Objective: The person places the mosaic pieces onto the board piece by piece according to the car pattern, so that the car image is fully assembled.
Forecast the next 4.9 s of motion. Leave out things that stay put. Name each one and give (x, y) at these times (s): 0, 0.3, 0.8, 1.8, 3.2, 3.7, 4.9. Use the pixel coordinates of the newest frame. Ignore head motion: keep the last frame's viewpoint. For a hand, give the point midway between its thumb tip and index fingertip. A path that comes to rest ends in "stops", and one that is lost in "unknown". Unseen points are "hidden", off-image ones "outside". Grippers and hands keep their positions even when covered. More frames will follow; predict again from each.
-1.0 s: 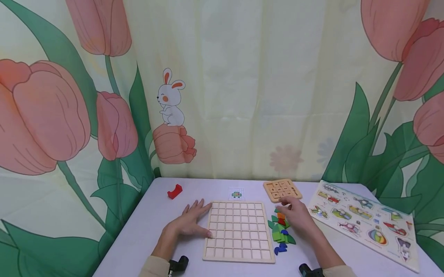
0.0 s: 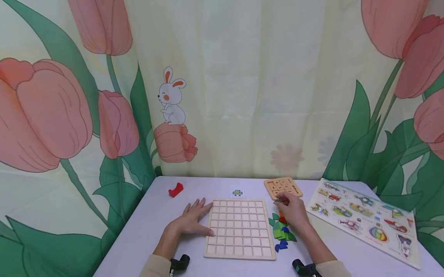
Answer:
dark green quarter-circle tile: (277, 201) (272, 199) (258, 201) (231, 215) stops
right hand: (278, 202) (274, 199) (256, 199) (232, 215) (248, 210) (275, 200) (280, 217)

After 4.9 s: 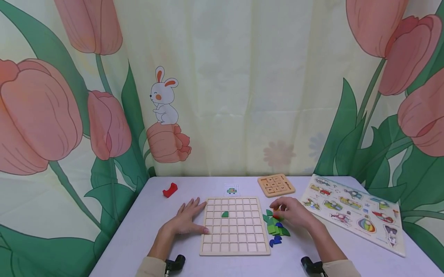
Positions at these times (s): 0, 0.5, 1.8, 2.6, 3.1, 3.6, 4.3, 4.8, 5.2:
light green square tile: (271, 222) (271, 222) (271, 224) (265, 214) (255, 211) (243, 205) (235, 209) (233, 213) (233, 214)
right hand: (274, 213) (271, 228) (272, 232) (265, 214) (255, 211) (242, 205) (236, 208) (233, 211) (233, 212)

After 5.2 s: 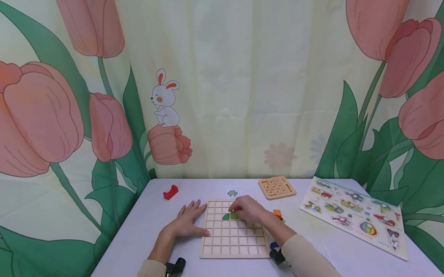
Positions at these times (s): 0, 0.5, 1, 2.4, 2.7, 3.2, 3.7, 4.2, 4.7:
right hand: (233, 214) (232, 215) (233, 217) (244, 210) (255, 208) (266, 208) (267, 219) (267, 223) (267, 224)

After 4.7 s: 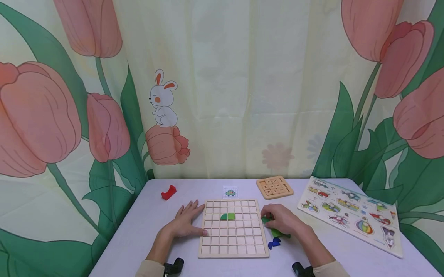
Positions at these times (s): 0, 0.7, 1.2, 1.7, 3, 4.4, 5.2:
dark green quarter-circle tile: (266, 219) (264, 211) (257, 211) (255, 210) (242, 211) (238, 214) (238, 216)
right hand: (265, 224) (262, 212) (258, 213) (255, 212) (240, 212) (237, 214) (237, 217)

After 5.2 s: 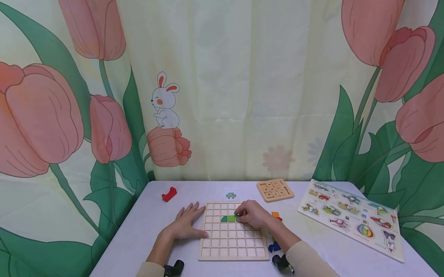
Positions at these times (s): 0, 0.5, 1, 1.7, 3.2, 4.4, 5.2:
dark green mosaic tile: (288, 237) (288, 237) (288, 237) (288, 237) (287, 231) (262, 212) (245, 207)
right hand: (238, 219) (240, 214) (252, 207) (272, 217) (288, 234) (265, 211) (245, 207)

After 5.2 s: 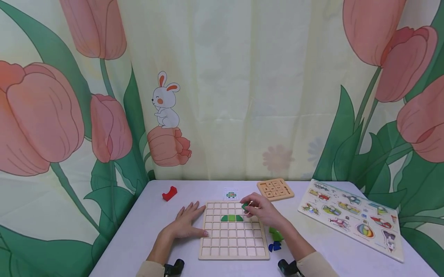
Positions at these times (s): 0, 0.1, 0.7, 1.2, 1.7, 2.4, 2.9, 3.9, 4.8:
dark green mosaic tile: (245, 206) (242, 208) (228, 214) (222, 219) (220, 219) (218, 222) stops
right hand: (245, 207) (243, 208) (229, 213) (223, 220) (221, 220) (219, 223) (217, 223) (217, 227) (224, 222)

